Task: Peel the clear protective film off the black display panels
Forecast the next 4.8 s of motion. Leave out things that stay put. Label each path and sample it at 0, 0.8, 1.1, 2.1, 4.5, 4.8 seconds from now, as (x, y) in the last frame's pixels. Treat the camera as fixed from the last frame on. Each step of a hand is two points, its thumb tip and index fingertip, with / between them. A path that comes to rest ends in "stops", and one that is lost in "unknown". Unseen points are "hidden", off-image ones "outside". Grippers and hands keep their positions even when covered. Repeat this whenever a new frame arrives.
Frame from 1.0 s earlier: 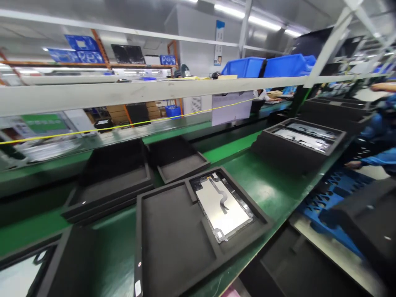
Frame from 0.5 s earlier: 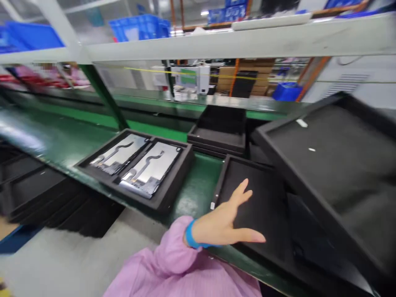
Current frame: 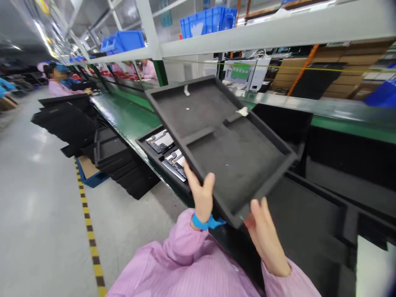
black foam tray with white tape scraps: (222, 144) (180, 145) (176, 146) (186, 146) stops
black display panel: (376, 268) (376, 268) outside hidden outside (306, 237)
clear protective film: hidden hidden hidden hidden (308, 225) (322, 174)
left hand: (210, 172)/(185, 157) (167, 156)/(164, 155) (172, 164)/(162, 152) (343, 244)/(354, 236) unknown
right hand: (256, 204)/(256, 188) (336, 258)/(317, 235) (377, 241)/(368, 231) outside (371, 275)/(364, 276) (381, 200)/(395, 228)

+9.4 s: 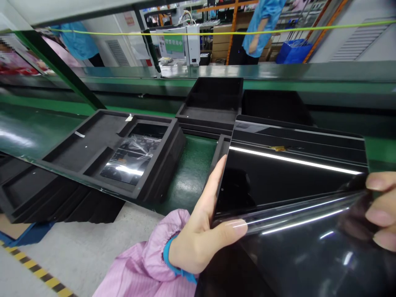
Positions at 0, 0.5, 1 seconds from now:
black display panel: (291, 202) (261, 206) (247, 202)
clear protective film: (300, 243) (239, 200) (240, 199)
left hand: (249, 223)/(232, 155) (211, 194)/(205, 154) (200, 175)/(202, 152)

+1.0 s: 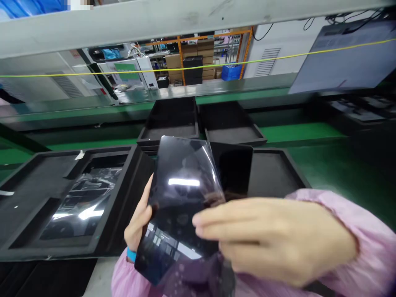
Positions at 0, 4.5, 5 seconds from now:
black foam tray holding two panels: (359, 111) hidden (317, 107)

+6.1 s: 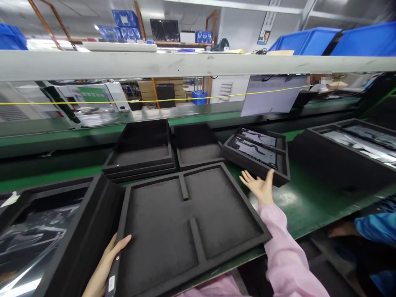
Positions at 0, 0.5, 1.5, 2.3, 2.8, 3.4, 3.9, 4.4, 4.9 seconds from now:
black foam tray with white label: (189, 219) (184, 218) (201, 225) (194, 218) (220, 162) (196, 140) stops
black foam tray holding two panels: (257, 153) (276, 157) (260, 170) stops
black display panel: hidden hidden hidden hidden (166, 229) (166, 229) (171, 221) (175, 225) (171, 223)
left hand: (129, 235)/(129, 227) (130, 235)/(129, 227) (191, 262)/(179, 254) (146, 274)/(131, 241) (140, 268)/(126, 232) (160, 277)/(157, 271) (163, 258)/(161, 243) (150, 237)/(156, 231) (142, 235)/(148, 233)
right hand: (267, 168)/(252, 168) (283, 166)/(272, 169) (167, 179)/(166, 171) (216, 183)/(219, 173) (251, 169)/(252, 162) (181, 165)/(183, 162) (152, 187)/(157, 181) (156, 189)/(160, 181) (153, 185)/(158, 181)

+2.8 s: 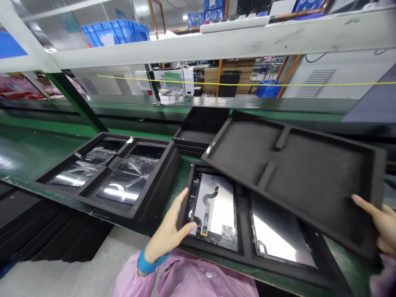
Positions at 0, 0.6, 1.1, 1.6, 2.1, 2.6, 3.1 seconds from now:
black foam tray with white label: (288, 172) (263, 137) stops
black display panel: (213, 209) (213, 209) (220, 204) (223, 209) (220, 205) (256, 205) (252, 209)
left hand: (194, 223)/(187, 192) (199, 240)/(197, 234) (205, 228)/(205, 216) (199, 206)/(203, 204) (194, 201)/(197, 202) (219, 195)/(218, 183) (232, 202)/(218, 177)
right hand: (342, 199)/(349, 191) (236, 158)/(238, 156) (204, 168)/(209, 164) (206, 170)/(210, 166) (206, 166)/(210, 164) (264, 132)/(258, 148) (251, 151)/(248, 152)

